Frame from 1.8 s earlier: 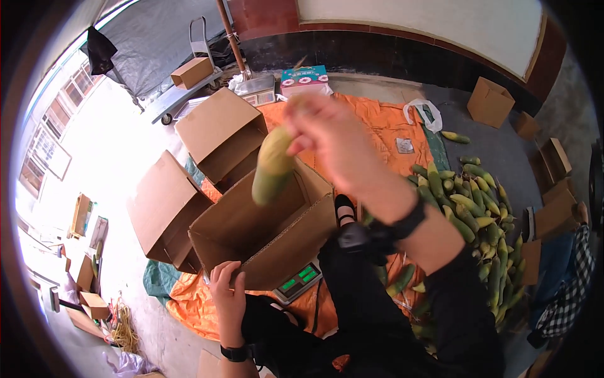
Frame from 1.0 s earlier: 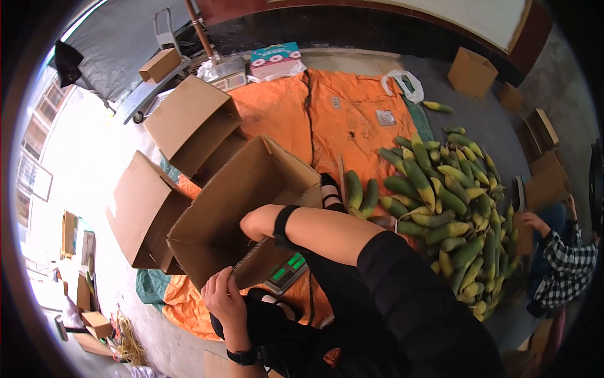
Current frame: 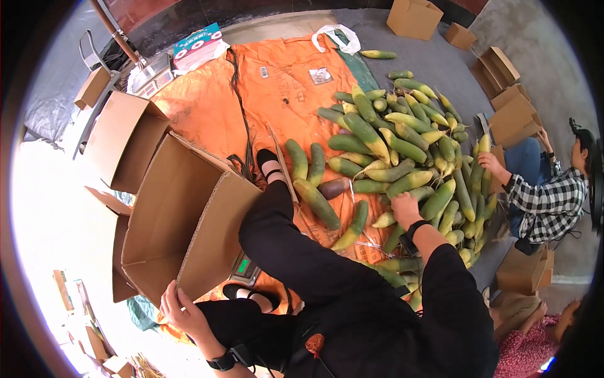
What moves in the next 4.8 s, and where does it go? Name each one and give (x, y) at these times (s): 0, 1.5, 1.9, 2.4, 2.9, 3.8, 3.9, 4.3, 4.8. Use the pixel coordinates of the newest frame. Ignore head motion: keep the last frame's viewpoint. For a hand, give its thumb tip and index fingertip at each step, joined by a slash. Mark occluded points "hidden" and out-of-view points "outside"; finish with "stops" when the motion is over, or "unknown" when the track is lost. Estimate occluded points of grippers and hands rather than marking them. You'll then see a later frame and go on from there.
large green and yellow radish: (418, 195) (405, 131) (240, 133) (160, 216) (166, 246) hidden hidden hidden (202, 218)
left hand: (177, 290)/(173, 283) (177, 288)/(171, 281) (141, 279)/(121, 260) (118, 282)/(132, 284) (139, 243)/(149, 250) (169, 277)/(167, 268) (170, 284)/(167, 274) stops
right hand: (397, 205)/(396, 204) (448, 129)/(439, 122) (298, 77)/(270, 85) (171, 160)/(176, 178) (260, 154)/(253, 155) (390, 217)/(392, 218) (399, 207)/(403, 208) (412, 192)/(423, 201) (417, 195)/(414, 201)

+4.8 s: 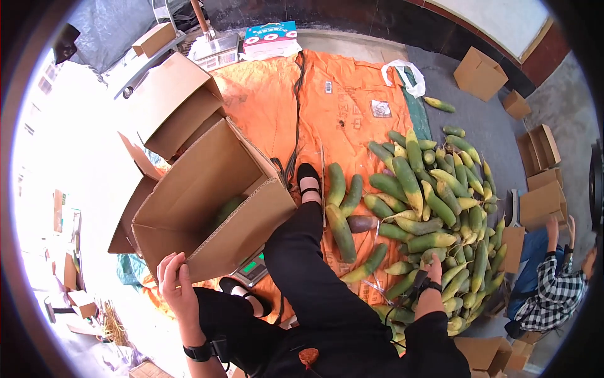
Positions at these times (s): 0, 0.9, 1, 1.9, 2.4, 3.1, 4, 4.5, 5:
pale green radish: (433, 256) (213, 235) (206, 239) (197, 235) (202, 236) (202, 236) (202, 236) hidden hidden
curved green and yellow radish: (368, 265) (368, 265) (368, 265) (368, 265) (368, 265) (369, 262) (400, 198) (163, 221) (169, 269)
left hand: (182, 268)/(181, 259) (148, 247)/(145, 231) (149, 247)/(149, 235) (179, 242)/(182, 250) (177, 249)/(179, 244) (175, 250)/(179, 248) (175, 246)/(177, 242) (153, 250)/(146, 235) (177, 219)/(184, 227)
right hand: (432, 253)/(426, 257) (241, 222)/(220, 240) (232, 223)/(214, 244) (367, 218)/(362, 218) (356, 270)/(357, 269) (344, 277)/(343, 275) (435, 193)/(434, 177) (198, 190)/(188, 171) (207, 240)/(200, 232)

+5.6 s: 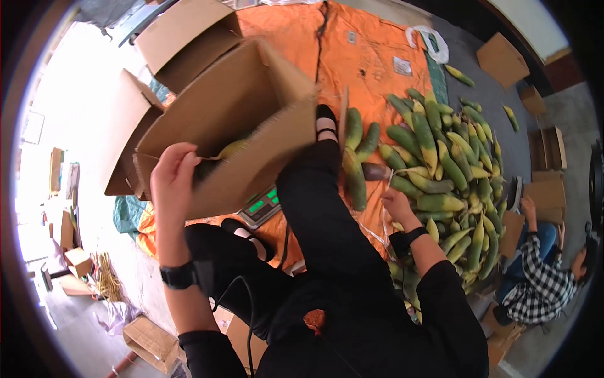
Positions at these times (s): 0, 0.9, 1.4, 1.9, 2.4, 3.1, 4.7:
long yellow-green radish: hidden hidden (434, 233) (452, 152) (228, 113) (207, 165) hidden
left hand: (192, 155)/(195, 150) (179, 209)/(182, 203) (176, 203)/(179, 197) (174, 195)/(176, 187) (199, 185)/(157, 135) (186, 177)/(177, 149) (160, 199)/(159, 188)
right hand: (383, 199)/(382, 194) (420, 239)/(434, 221) (418, 235)/(422, 229) (471, 158)/(481, 146) (253, 80)/(264, 60) (366, 175)/(366, 170) (425, 238)/(440, 235)

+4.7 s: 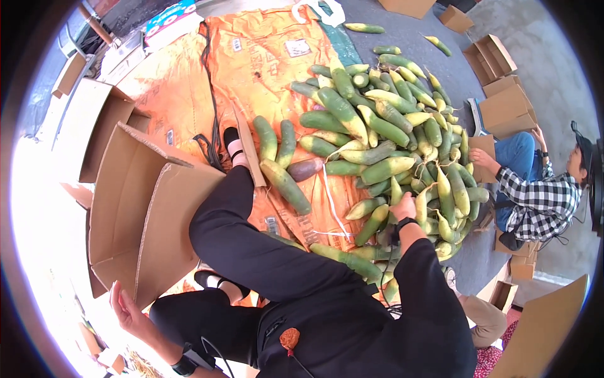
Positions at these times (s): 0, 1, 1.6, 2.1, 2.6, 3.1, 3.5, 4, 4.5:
slender long-rooted radish: (397, 195) (240, 146) (122, 274) (129, 228) (143, 217) stops
green radish with curved yellow root: hidden hidden hidden (355, 229) (355, 229) (357, 221) (330, 194) (70, 122) (146, 188)
left hand: (120, 293)/(116, 285) (124, 293)/(114, 282) (100, 305)/(103, 296) (106, 267)/(103, 256) (123, 291)/(116, 282) (128, 291)/(121, 282) (130, 288)/(124, 280) (136, 290)/(130, 284) (140, 287)/(134, 281)
right hand: (391, 207)/(406, 197) (250, 171)/(225, 130) (133, 264)/(109, 256) (297, 154)/(295, 145) (376, 198)/(378, 196) (376, 209)/(381, 211) (356, 184)/(360, 192) unknown

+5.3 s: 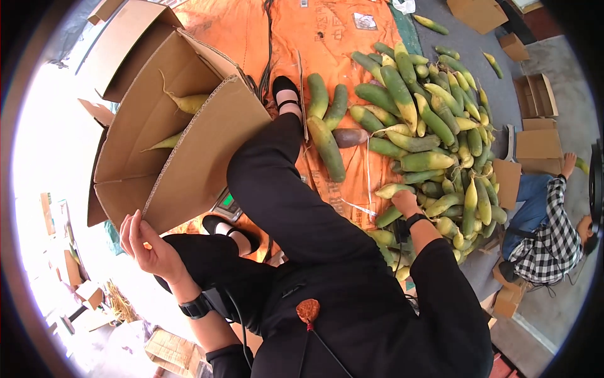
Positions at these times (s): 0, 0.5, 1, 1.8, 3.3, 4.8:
plump green and yellow radish: (394, 191) (394, 191) (400, 192) (417, 191) (168, 156) (168, 156)
green radish: hidden hidden hidden (341, 224) (341, 224) (391, 186)
left hand: (138, 227)/(135, 217) (142, 224)/(139, 214) (145, 221)/(143, 212) stops
right hand: (391, 199)/(392, 200) (376, 206)/(374, 200) (381, 200)/(381, 197) (400, 193)/(400, 191) (286, 91)/(284, 78) (380, 182)/(378, 176)

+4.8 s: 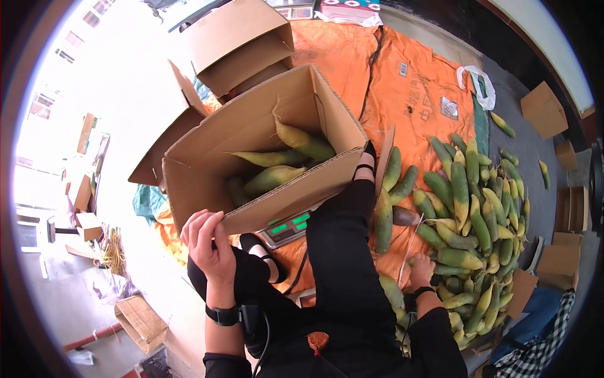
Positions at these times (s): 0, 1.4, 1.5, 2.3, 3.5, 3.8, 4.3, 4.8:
green radish: (422, 271) (248, 167) (248, 166) hidden (261, 179) stops
green radish: hidden hidden hidden (400, 287) (368, 124) stops
thick yellow-green radish: hidden hidden hidden hidden (401, 290) (407, 274) (453, 179) (187, 163)
left hand: (219, 223)/(221, 216) (236, 199)/(224, 159) (235, 197)/(223, 158) (214, 228)/(203, 203) (219, 228)/(213, 210) (222, 226)/(216, 210) (222, 226)/(218, 213) (225, 225)/(220, 216)
right hand: (414, 264)/(414, 258) (281, 185)/(299, 141) (302, 181)/(322, 139) (387, 269)/(388, 264) (405, 284)/(408, 286) (421, 282)/(424, 284) (520, 181)/(515, 186) (187, 116)/(197, 113)

